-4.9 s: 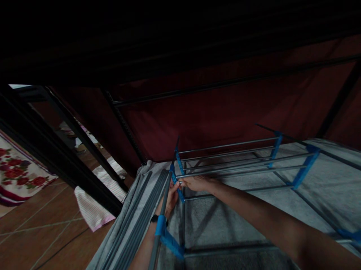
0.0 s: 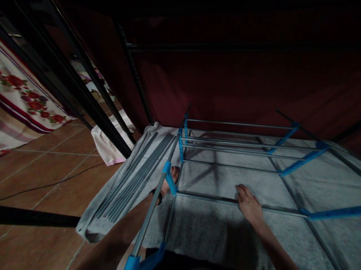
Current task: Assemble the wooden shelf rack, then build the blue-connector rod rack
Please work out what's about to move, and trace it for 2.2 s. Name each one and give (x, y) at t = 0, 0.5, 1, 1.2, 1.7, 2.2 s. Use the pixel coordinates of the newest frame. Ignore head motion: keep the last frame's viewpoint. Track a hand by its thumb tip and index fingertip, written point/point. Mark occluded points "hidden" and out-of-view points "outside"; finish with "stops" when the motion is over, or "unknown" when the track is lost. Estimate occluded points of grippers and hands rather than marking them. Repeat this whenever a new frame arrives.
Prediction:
right hand: (241, 196)/(236, 187) (241, 196)/(236, 187) (241, 180)/(235, 171) (234, 158)/(229, 147) (212, 147)/(211, 146) (212, 144)/(213, 144)

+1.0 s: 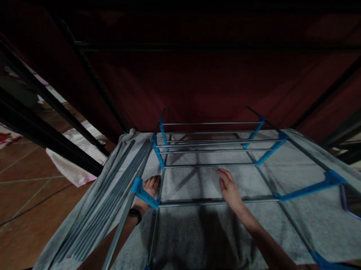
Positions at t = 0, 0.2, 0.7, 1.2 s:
left hand: (158, 189)/(161, 179) (156, 190)/(161, 179) (155, 190)/(160, 178) (148, 159)/(151, 157)
right hand: (222, 180)/(216, 171) (212, 161)/(206, 150) (190, 151)/(190, 150) (190, 148)/(191, 148)

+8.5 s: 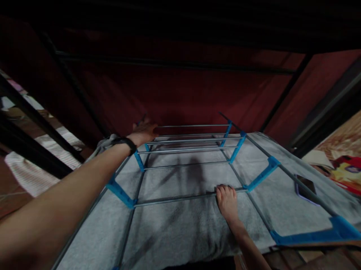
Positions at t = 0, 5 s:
left hand: (159, 133)/(158, 127) (157, 237)/(164, 230)

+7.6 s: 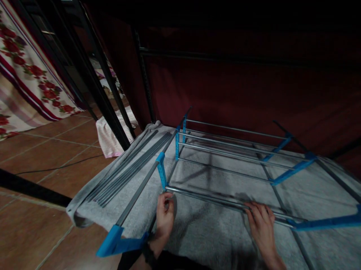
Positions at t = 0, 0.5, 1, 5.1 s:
grey metal rod: (225, 204) (227, 208) (227, 204) (219, 195)
left hand: (171, 200)/(172, 197) (167, 194)/(162, 187) (173, 193)/(169, 185) (169, 191)/(163, 187)
right hand: (247, 213)/(244, 205) (248, 219)/(239, 205) (253, 215)/(241, 202) (212, 198)/(199, 190)

